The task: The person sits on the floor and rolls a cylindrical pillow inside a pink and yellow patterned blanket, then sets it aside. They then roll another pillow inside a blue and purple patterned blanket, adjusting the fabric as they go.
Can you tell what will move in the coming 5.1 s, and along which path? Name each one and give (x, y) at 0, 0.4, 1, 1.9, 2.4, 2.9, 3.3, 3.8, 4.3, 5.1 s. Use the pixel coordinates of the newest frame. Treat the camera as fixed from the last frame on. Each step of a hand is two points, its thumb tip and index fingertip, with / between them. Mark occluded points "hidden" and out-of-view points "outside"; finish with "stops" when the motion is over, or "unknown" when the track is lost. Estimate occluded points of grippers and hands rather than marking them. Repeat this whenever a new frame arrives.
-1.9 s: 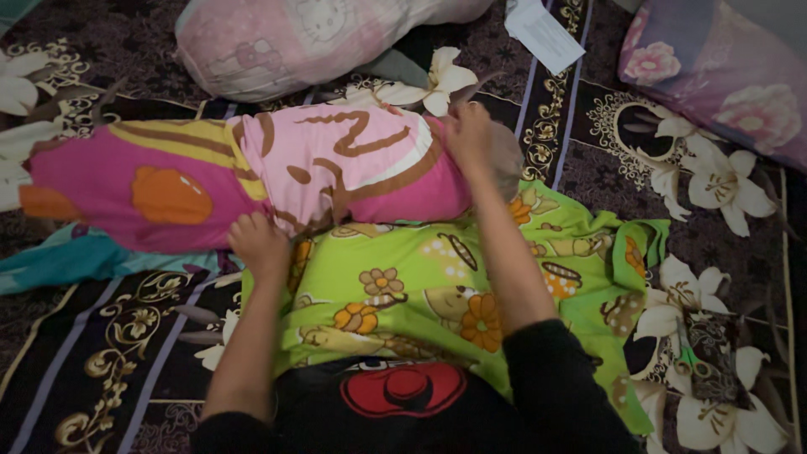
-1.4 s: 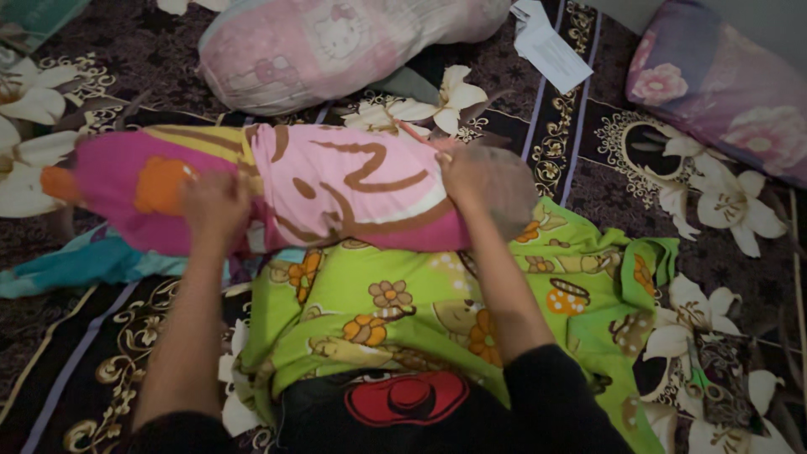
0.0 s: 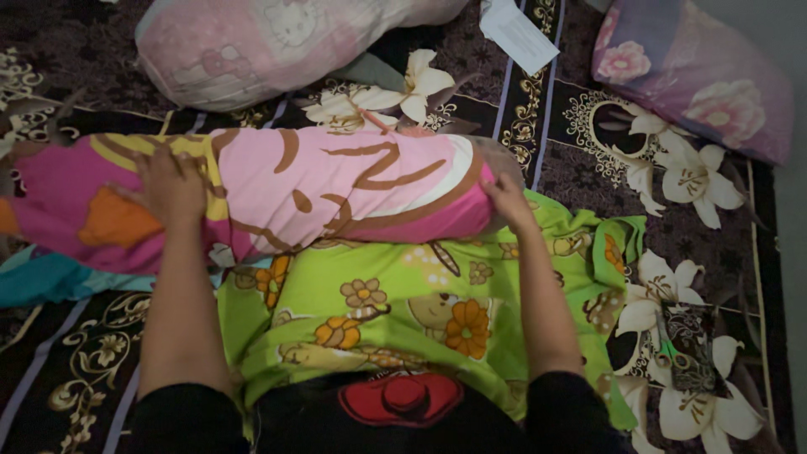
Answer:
bolster in pink and yellow cover: (265, 195) (268, 197) (276, 188) (261, 210) (264, 149) (269, 176) (277, 171) (286, 170) (292, 169) (280, 180)
left hand: (184, 154)/(168, 148) (187, 150)/(170, 143) (200, 155)/(182, 158) (187, 172)/(179, 174) (155, 201)/(154, 196) (179, 234)/(176, 229) (200, 154)/(183, 134) (217, 140)/(180, 125) (230, 150)/(195, 132) (212, 134)/(203, 130)
right hand: (483, 178)/(488, 186) (521, 162)/(525, 176) (490, 130)/(499, 130) (466, 150)/(457, 152) (499, 164)/(492, 168) (462, 173)/(467, 175) (448, 155)/(457, 156) (506, 141)/(510, 151) (529, 150)/(541, 150) (462, 144)/(479, 145)

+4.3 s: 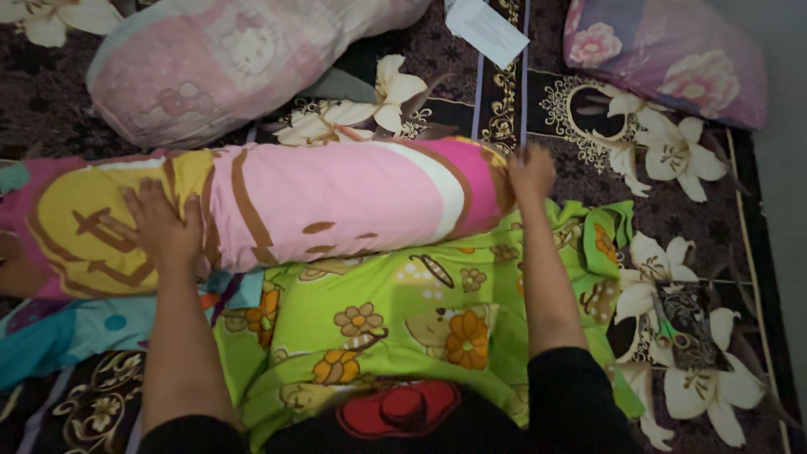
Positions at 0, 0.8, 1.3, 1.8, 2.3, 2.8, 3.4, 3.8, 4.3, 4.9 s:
bolster in pink and yellow cover: (262, 208) (252, 220) (262, 221) (271, 225) (266, 211) (280, 216) (282, 200) (285, 209) (289, 205) (274, 174)
left hand: (194, 198)/(155, 182) (173, 182)/(163, 178) (172, 180)/(158, 180) (183, 193)/(160, 182) (183, 189)/(157, 179) (153, 215)/(128, 210) (127, 209)/(81, 229) (120, 219)/(96, 223) (198, 162)/(157, 143) (151, 161)/(148, 156)
right hand: (512, 156)/(525, 154) (441, 157)/(460, 155) (481, 133)/(489, 135) (539, 173)/(549, 177) (501, 173)/(505, 179) (533, 167)/(535, 175) (546, 181)/(549, 186) (568, 186)/(572, 198) (476, 135)/(492, 128) (524, 136)/(517, 141)

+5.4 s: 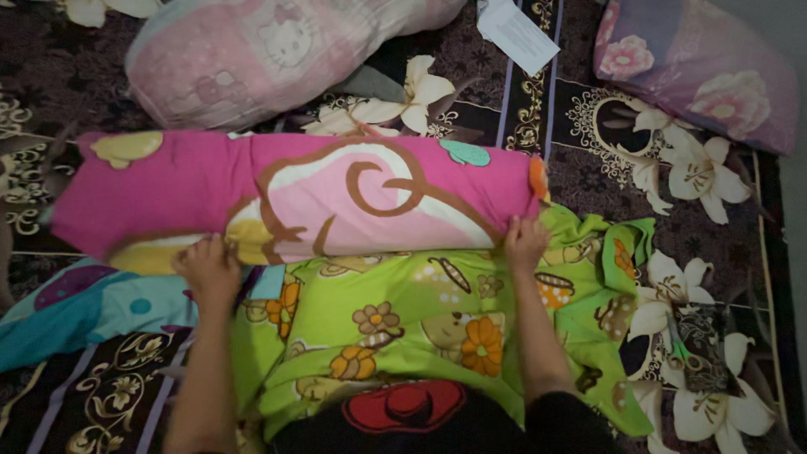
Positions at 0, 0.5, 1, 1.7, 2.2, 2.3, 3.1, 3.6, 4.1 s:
bolster in pink and yellow cover: (309, 198) (311, 175) (318, 181) (306, 198) (310, 200) (310, 198) (296, 206) (294, 191) (303, 188)
left hand: (231, 248)/(222, 242) (192, 142)/(174, 131) (181, 150)/(155, 141) (98, 175)/(82, 184) (61, 182)/(45, 194) (58, 175)/(63, 188) (60, 195)/(25, 207) (326, 152)/(304, 133) (322, 157)/(299, 139)
right hand: (513, 216)/(521, 225) (506, 146)/(531, 139) (583, 168)/(597, 172) (467, 157)/(474, 158) (481, 169)/(484, 165) (479, 167)/(483, 164) (484, 169)/(489, 165) (353, 171)/(363, 146) (490, 167)/(505, 155)

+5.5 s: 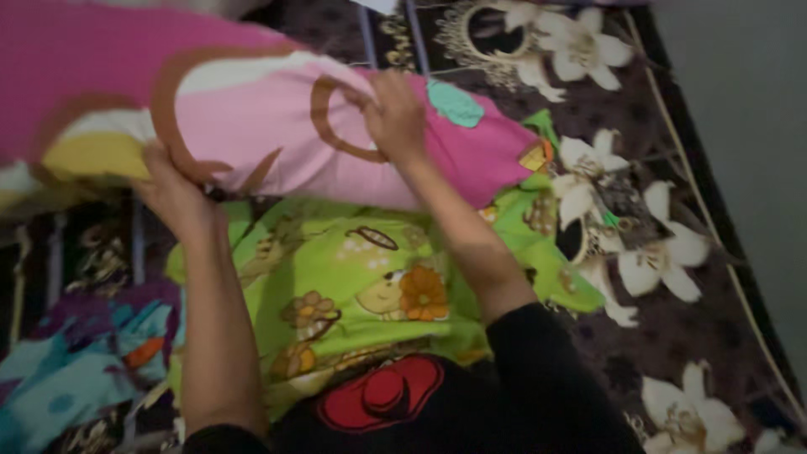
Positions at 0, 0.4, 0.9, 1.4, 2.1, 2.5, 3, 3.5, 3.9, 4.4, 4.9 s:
bolster in pink and yellow cover: (221, 120) (360, 89) (523, 76) (696, 58) (688, 74) (662, 62) stops
pale pink Hello Kitty bolster: (82, 92) (82, 92) (82, 92) (82, 92) (82, 92) (82, 92) (82, 92) (82, 92) (114, 27) (113, 29) (200, 135)
pink fluffy duster: (320, 140) (320, 140) (320, 140) (320, 140) (320, 140) (320, 140) (320, 140) (351, 148) (367, 154) (447, 104) (455, 108)
left hand: (154, 148)/(160, 142) (323, 87)/(312, 72) (521, 32)/(517, 24) (618, 36)/(604, 15) (537, 90)/(524, 73) (411, 84)/(394, 68) (200, 131)/(195, 127) (170, 162)/(159, 161) (179, 108)/(133, 78) (184, 115)/(170, 103) (276, 214)/(277, 206)
right hand: (356, 98)/(369, 87) (521, 92)/(534, 87) (691, 93)/(702, 91) (746, 64)/(756, 71) (691, 150)/(713, 160) (508, 103)/(522, 93) (381, 121)/(387, 107) (321, 135)/(324, 128) (320, 150)/(321, 138) (412, 111)/(413, 96) (320, 120)/(333, 70)

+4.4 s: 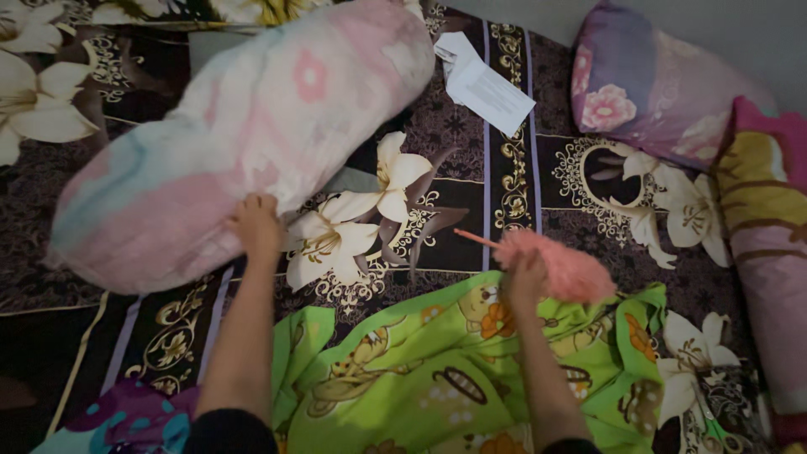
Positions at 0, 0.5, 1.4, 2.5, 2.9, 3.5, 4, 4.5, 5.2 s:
pale pink Hello Kitty bolster: (252, 145) (318, 360) outside (388, 314) (400, 381) stops
gray panda cushion: (227, 57) (227, 57) (227, 57) (289, 110) (302, 161) (357, 210) (491, 104) (500, 79) (502, 78)
left hand: (281, 216)/(273, 204) (355, 387)/(360, 381) (325, 422)/(321, 411) (352, 281)/(339, 278) (302, 270)/(304, 262) (331, 240)/(315, 219) (436, 116)/(417, 101) (430, 195)/(408, 177) (427, 194)/(410, 176)
right hand: (513, 264)/(520, 251) (423, 268)/(455, 225) (581, 394)/(583, 387) (346, 165)/(373, 164) (351, 207)/(368, 180) (475, 224)/(438, 220) (533, 184)/(517, 175) (519, 142)/(507, 152) (517, 110)/(505, 118)

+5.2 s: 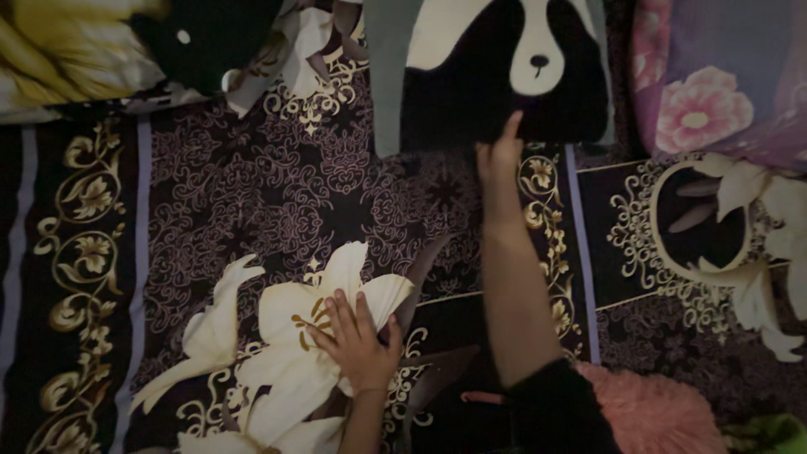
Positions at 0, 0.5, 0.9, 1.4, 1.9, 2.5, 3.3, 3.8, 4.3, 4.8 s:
gray panda cushion: (492, 63) (487, 84) stops
dark pillow with yellow butterfly: (101, 50) (101, 50) (101, 50) (27, 109) outside stops
left hand: (389, 316)/(357, 295) (380, 321)/(349, 296) (337, 369)/(326, 331) (327, 390)/(315, 357) outside outside outside outside outside outside
right hand: (520, 112)/(500, 115) (451, 169)/(468, 169) (207, 114)/(142, 51) (269, 232)/(255, 211) outside outside outside outside outside outside

